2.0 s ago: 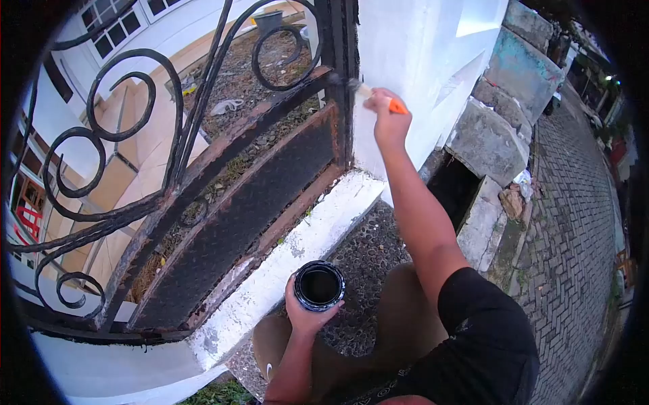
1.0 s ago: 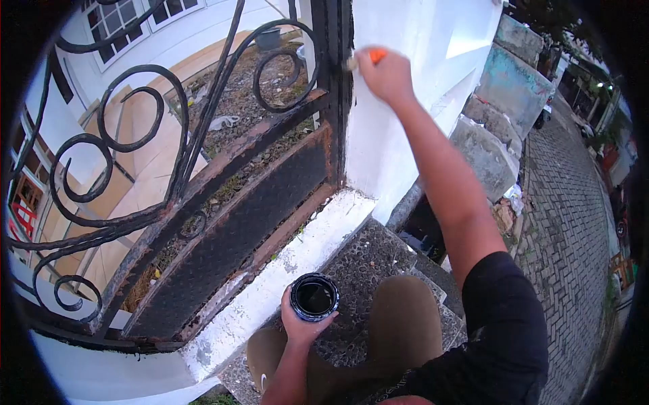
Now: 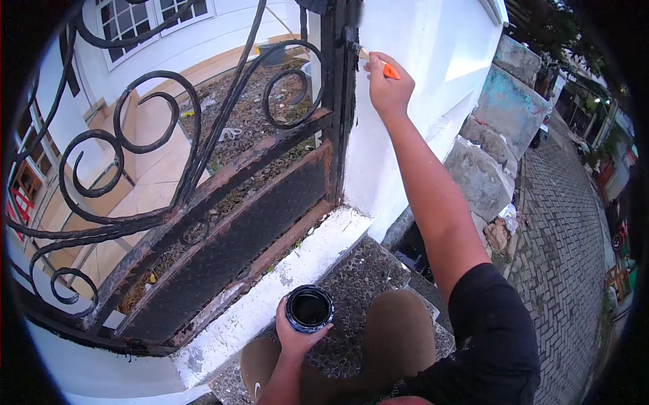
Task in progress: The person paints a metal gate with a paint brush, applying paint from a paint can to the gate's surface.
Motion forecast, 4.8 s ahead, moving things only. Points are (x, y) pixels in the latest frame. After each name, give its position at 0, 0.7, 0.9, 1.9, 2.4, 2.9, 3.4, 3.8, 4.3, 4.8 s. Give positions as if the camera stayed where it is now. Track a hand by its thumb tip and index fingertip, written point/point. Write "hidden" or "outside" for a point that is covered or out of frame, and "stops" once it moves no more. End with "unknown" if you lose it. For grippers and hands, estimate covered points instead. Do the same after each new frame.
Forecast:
paint brush with orange-tipped handle: (371, 57) (366, 48) (366, 78) (355, 174) (354, 156) (366, 117) (355, 131) (367, 183) (325, 278) (305, 293)
open can of black paint: (308, 309) (308, 310) (308, 311) (312, 315) (307, 315) (308, 315) (306, 317) (300, 312) (302, 299) (297, 302)
left hand: (330, 326)/(290, 296) (328, 328)/(290, 298) (329, 328)/(290, 298) (332, 332)/(294, 301) (329, 333)/(288, 301) (329, 333)/(288, 302) (325, 334)/(284, 303) (321, 329)/(279, 298) (320, 313)/(275, 285) (310, 315)/(273, 294)
right hand: (372, 57)/(371, 55) (366, 54)/(366, 47) (368, 80)/(364, 73) (357, 170)/(357, 166) (359, 159)/(359, 153) (367, 123)/(365, 121) (354, 127)/(354, 127) (379, 179)/(374, 175) (338, 263)/(336, 261) (302, 285)/(305, 288)

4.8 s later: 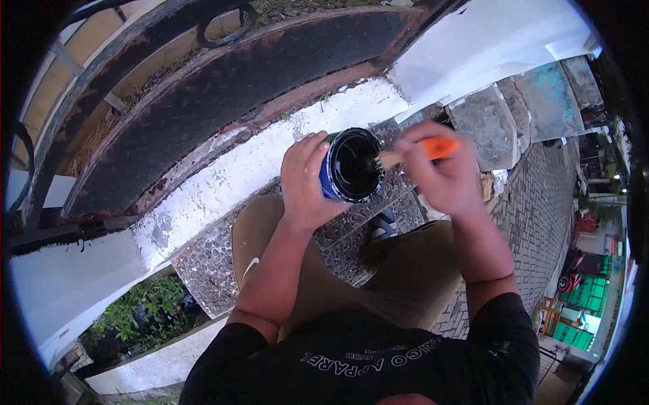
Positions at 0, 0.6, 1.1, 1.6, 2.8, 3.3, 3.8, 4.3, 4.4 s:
paint brush with orange-tipped handle: (398, 157) (422, 163) (452, 150) (482, 31) (466, 31) (468, 48) (446, 63) (453, 44) (451, 46)
open can of black paint: (350, 166) (338, 157) (323, 153) (304, 161) (301, 174) (302, 177) stops
left hand: (354, 188)/(327, 145) (348, 180)/(312, 133) (340, 178)/(293, 133) (328, 186)/(272, 144) (325, 200)/(270, 154) (326, 204)/(274, 158) (330, 205)/(279, 158) stops
right hand: (399, 145)/(397, 150) (430, 175)/(426, 174) (461, 181)/(459, 170) (486, 39)/(484, 34) (467, 33)/(465, 30) (467, 54)/(469, 51) (446, 70)/(448, 66) (452, 51)/(454, 48) (450, 52)/(452, 49)

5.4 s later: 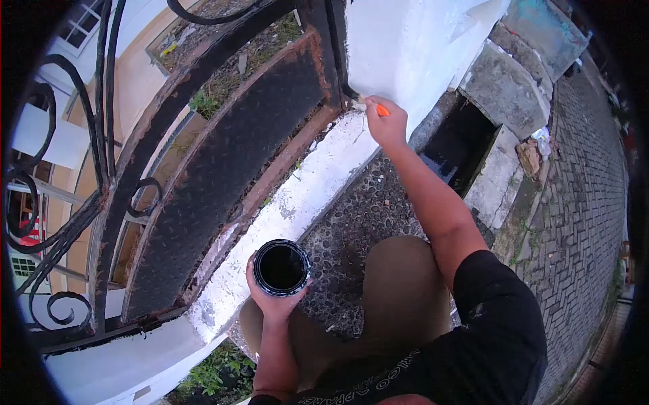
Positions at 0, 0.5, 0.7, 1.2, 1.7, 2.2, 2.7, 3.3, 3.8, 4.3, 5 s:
paint brush with orange-tipped handle: (365, 101) (365, 63) (364, 93) (366, 71) (361, 90) (351, 83) (352, 102) (351, 120) (350, 95) (315, 231) (271, 274)
open can of black paint: (281, 268) (282, 271) (282, 272) (283, 272) (281, 274) (280, 271) (274, 279) (275, 281) (275, 284) (277, 268) (262, 278)
left hand: (312, 286)/(251, 256) (311, 288)/(250, 262) (312, 288)/(252, 261) (313, 288)/(253, 260) (312, 289)/(252, 262) (307, 287)/(252, 260) (302, 296)/(246, 269) (302, 296)/(245, 270) (304, 300)/(246, 273) (301, 282)/(241, 256) (287, 287)/(230, 273)
right hand: (371, 100)/(370, 97) (368, 67)/(369, 62) (364, 97)/(364, 91) (370, 73)/(368, 69) (361, 97)/(361, 93) (351, 87)/(350, 81) (349, 101)/(350, 97) (349, 120)/(350, 114) (347, 95)/(346, 88) (337, 218)/(329, 205) (271, 266)/(269, 266)

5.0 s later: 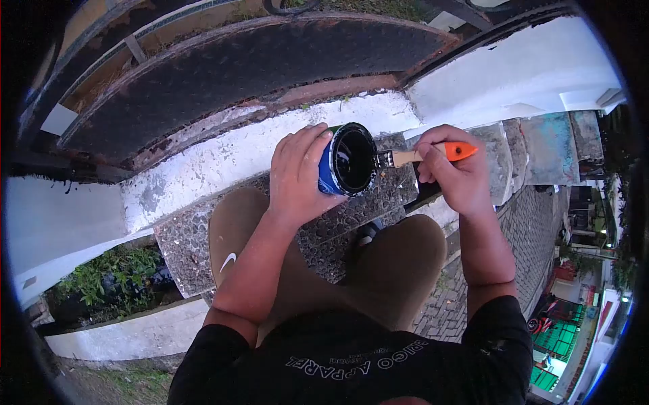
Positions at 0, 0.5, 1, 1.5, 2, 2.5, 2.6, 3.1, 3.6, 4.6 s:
paint brush with orange-tipped handle: (411, 156) (415, 178) (455, 124) (448, 80) (411, 101) (413, 98) (420, 95) (415, 102) (423, 98) (419, 96)
open can of black paint: (345, 160) (326, 154) (310, 149) (292, 159) (298, 166) (300, 167) (301, 168) (300, 171) (305, 170) (309, 171)
right hand: (423, 149)/(417, 148) (435, 193)/(429, 187) (471, 134)/(467, 128) (448, 81)/(449, 78) (410, 104)/(411, 102) (412, 97)/(415, 96) (420, 96)/(422, 94) (416, 102)/(418, 100) (422, 99)/(424, 97) (418, 96)/(421, 93)

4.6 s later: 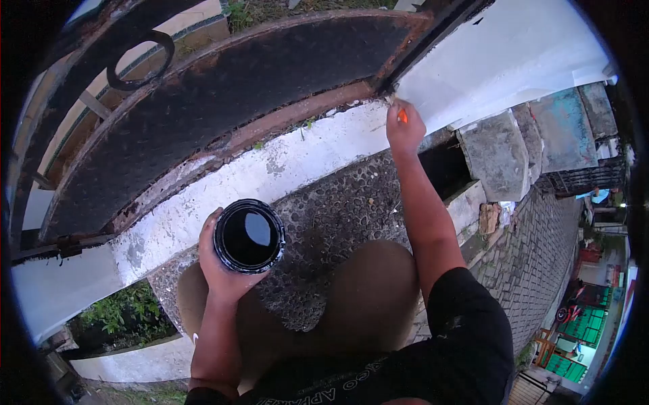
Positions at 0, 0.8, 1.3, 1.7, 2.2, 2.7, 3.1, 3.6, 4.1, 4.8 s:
paint brush with orange-tipped handle: (396, 104) (414, 86) (475, 78) hidden hidden hidden hidden hidden hidden hidden
open can of black paint: (248, 237) (253, 239) (364, 334) hidden hidden hidden hidden hidden hidden hidden
left hand: (271, 260)/(214, 215) (289, 272)/(214, 211) (425, 370)/(171, 211) unknown
right hand: (394, 104)/(397, 100) (419, 100)/(416, 91) (482, 102)/(474, 92) unknown

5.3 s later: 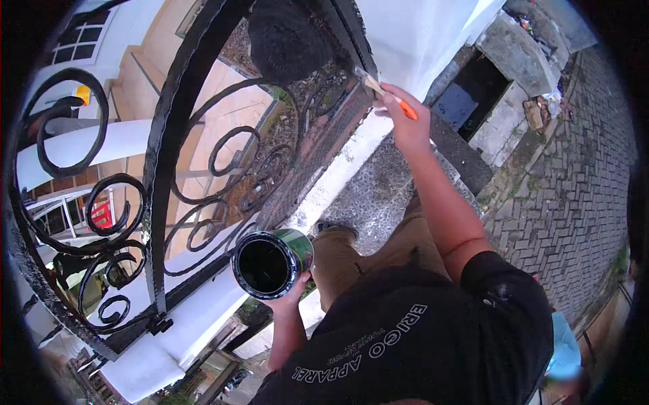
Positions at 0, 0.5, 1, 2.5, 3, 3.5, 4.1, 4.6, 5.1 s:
paint brush with orange-tipped handle: (383, 93) (339, 105) (356, 91) (353, 85) (361, 70) (362, 67) (360, 69) (354, 71) (327, 29)
open can of black paint: (271, 263) (280, 269) (282, 272) (287, 269) (284, 273) (279, 281) (279, 288) stops
left hand: (305, 278)/(238, 258) (321, 284)/(240, 265) (321, 286)/(247, 268) (332, 282)/(244, 264) (325, 287)/(240, 268) (325, 291)/(236, 279) (323, 297)/(238, 284) (317, 296)/(239, 285) (320, 297)/(244, 284)
right hand: (387, 94)/(380, 85) (341, 118)/(338, 105) (355, 99)/(354, 88) (359, 98)/(356, 85) (362, 83)/(360, 68) (367, 80)/(362, 67) (363, 74)/(357, 63) (360, 87)/(355, 75) (333, 44)/(324, 30)

